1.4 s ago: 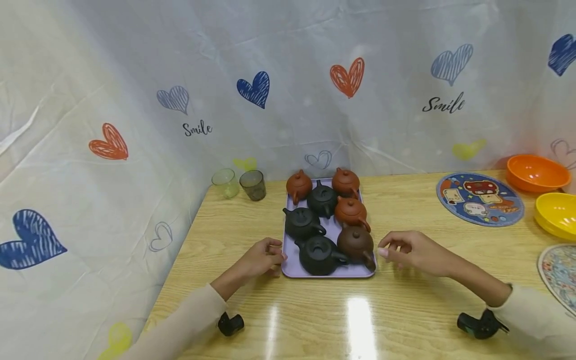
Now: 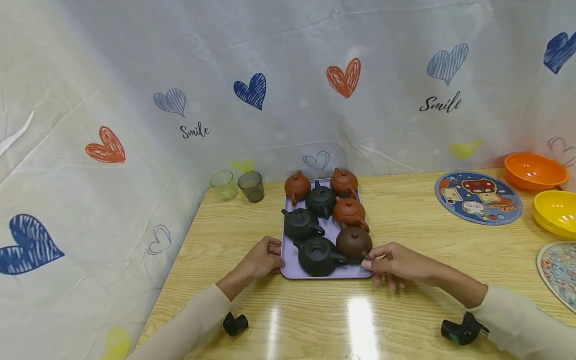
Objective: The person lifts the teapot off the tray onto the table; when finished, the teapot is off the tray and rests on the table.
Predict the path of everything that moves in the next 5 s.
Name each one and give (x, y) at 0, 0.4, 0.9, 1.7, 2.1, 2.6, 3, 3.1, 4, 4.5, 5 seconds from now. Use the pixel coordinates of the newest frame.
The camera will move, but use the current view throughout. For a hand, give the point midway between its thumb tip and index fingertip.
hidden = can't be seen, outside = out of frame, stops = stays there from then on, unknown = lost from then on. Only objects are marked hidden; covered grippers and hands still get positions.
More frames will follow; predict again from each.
dark brown clay teapot: (355, 244) (355, 243) (357, 245) (362, 249) (368, 242) (379, 230) (380, 221) (381, 218) (386, 193) (383, 188) (379, 186)
right hand: (367, 270) (368, 269) (372, 263) (382, 262) (389, 256) (399, 242) (401, 231) (402, 227) (405, 199) (398, 193) (396, 188)

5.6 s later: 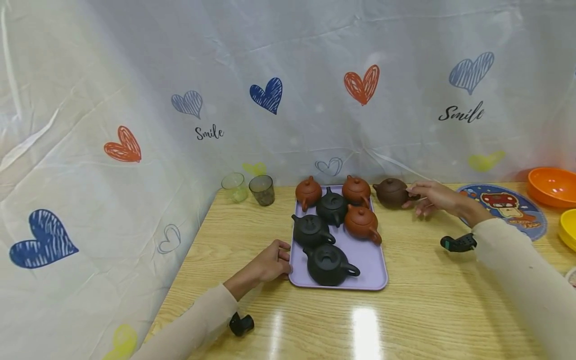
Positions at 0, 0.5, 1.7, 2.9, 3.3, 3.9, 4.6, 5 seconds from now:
right hand: (406, 191) (408, 191) (407, 188) (423, 185) (407, 205) (384, 233) (372, 241) (371, 240)

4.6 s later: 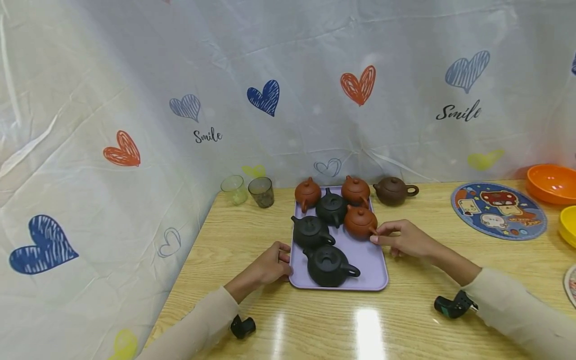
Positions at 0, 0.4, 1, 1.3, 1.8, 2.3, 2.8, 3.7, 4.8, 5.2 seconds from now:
orange-red clay teapot: (361, 223) (361, 223) (361, 223) (361, 223) (362, 224) (363, 223) (366, 224) (371, 219) (387, 215) (391, 215)
right hand: (371, 241) (371, 240) (373, 240) (374, 235) (376, 231) (378, 230) (382, 230) (389, 225) (406, 218) (411, 218)

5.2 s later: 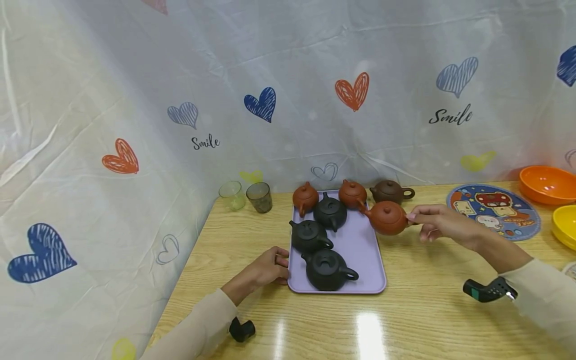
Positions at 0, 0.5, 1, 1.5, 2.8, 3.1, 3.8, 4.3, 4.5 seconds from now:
right hand: (407, 220) (415, 218) (417, 217) (413, 217) (407, 215) (408, 215) (413, 215) (429, 204) (423, 210)

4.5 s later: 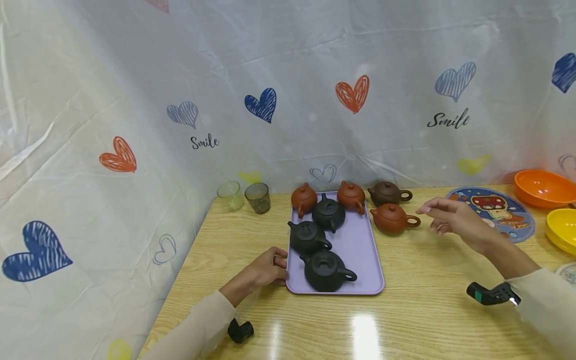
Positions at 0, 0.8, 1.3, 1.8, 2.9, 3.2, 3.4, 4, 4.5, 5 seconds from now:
large black clay teapot: (325, 271) (325, 271) (325, 271) (325, 271) (332, 270) (335, 269) (338, 267) (349, 264) (359, 262) (369, 256)
right hand: (421, 211) (356, 267) (347, 279) (346, 282) (353, 273) (358, 272) (362, 271) (376, 268) (388, 265) (397, 260)

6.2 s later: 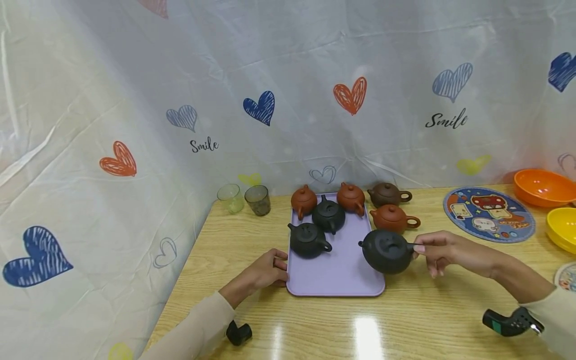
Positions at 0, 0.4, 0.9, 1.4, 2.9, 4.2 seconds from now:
large black clay teapot: (388, 251) (396, 250) (402, 248) stops
right hand: (417, 254) (425, 253) (430, 251) (429, 253) (431, 238) (349, 255)

